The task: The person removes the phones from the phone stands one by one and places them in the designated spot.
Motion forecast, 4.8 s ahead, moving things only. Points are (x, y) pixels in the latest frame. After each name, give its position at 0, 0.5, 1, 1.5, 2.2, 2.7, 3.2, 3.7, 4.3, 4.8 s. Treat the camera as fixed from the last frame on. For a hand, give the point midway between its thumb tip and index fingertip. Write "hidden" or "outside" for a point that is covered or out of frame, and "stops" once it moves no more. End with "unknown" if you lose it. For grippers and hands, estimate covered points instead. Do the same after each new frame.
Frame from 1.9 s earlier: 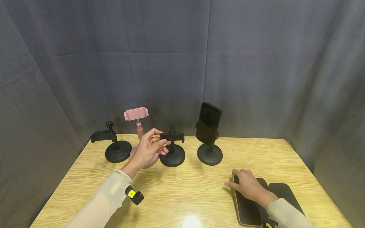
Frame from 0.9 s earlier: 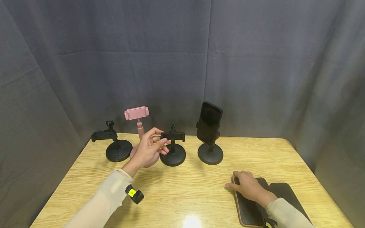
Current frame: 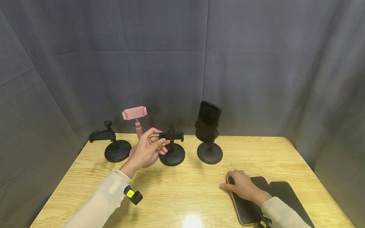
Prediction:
left hand: (166, 136) (167, 136) (167, 136) (165, 136) (154, 135) (156, 133) (179, 139) (194, 139) (197, 132) (199, 131)
right hand: (222, 181) (225, 179) (225, 178) (225, 177) (229, 169) (228, 165) (225, 161) (221, 153) (214, 138) (214, 138)

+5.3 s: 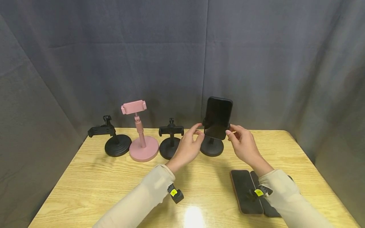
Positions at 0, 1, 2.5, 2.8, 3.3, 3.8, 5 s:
black smartphone: (218, 118) (220, 123) (212, 132) (205, 137) (195, 144) (187, 151) (182, 156)
black phone stand with round base: (212, 143) (212, 147) (201, 163) (195, 168) (188, 175) (183, 178) (181, 179)
left hand: (202, 127) (207, 125) (199, 136) (193, 141) (184, 148) (177, 153) (173, 157)
right hand: (225, 128) (228, 130) (222, 141) (215, 146) (206, 152) (198, 157) (198, 160)

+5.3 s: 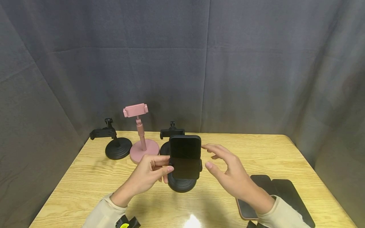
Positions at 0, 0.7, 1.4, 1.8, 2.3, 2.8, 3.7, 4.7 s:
black smartphone: (185, 157) (185, 157) (185, 157) (185, 157) (185, 157) (175, 155) stops
black phone stand with round base: (182, 182) (182, 182) (177, 187) (177, 186) (177, 184) (176, 183) (178, 181) (179, 180)
right hand: (202, 152) (190, 145) (163, 147) (158, 150) (159, 148) (164, 144) (168, 139) (170, 138)

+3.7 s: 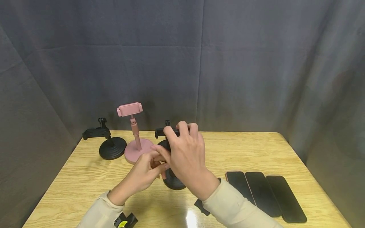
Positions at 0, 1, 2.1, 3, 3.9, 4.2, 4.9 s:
black smartphone: (171, 155) (172, 154) (174, 153) (175, 153) (174, 160) (174, 161) (172, 165)
black phone stand with round base: (173, 180) (174, 179) (175, 179) (174, 179) (180, 187) (180, 187) hidden
right hand: (163, 138) (165, 137) (167, 137) (164, 141) (160, 146) (159, 146) (155, 151)

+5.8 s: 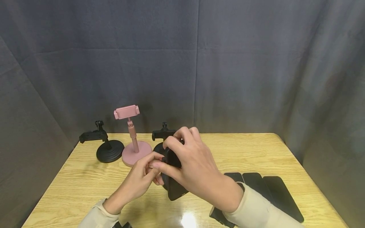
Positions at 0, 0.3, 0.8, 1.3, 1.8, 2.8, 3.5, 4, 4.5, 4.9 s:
black smartphone: (177, 168) (184, 169) (191, 167) (202, 165) (210, 163) (217, 165) (224, 167) (228, 171) (231, 174) (233, 177)
black phone stand with round base: (166, 180) (169, 176) (174, 174) (175, 173) (175, 173) (177, 173) (180, 171) (184, 167) (188, 161) (192, 157)
left hand: (168, 160) (168, 160) (167, 160) (168, 159) (170, 158) (170, 159) (171, 153) (175, 149) (180, 142) (186, 137)
right hand: (161, 155) (167, 155) (177, 152) (187, 148) (195, 147) (204, 150) (210, 154) (215, 157) (217, 159) (219, 161)

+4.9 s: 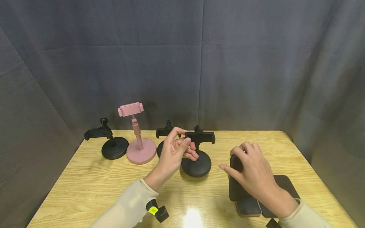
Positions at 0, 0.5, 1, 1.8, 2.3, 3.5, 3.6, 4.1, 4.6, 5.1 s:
black smartphone: (238, 176) (239, 177) (239, 177) (238, 176) (235, 175) (232, 178) (232, 178) (230, 181) (227, 183) (227, 185)
black phone stand with round base: (197, 155) (201, 151) (203, 148) stops
left hand: (191, 135) (197, 130) (201, 127) (203, 130) (202, 130) stops
right hand: (224, 160) (224, 161) (224, 161) (222, 159) (220, 158) (217, 160) (216, 160) (213, 162) (211, 164) (210, 165)

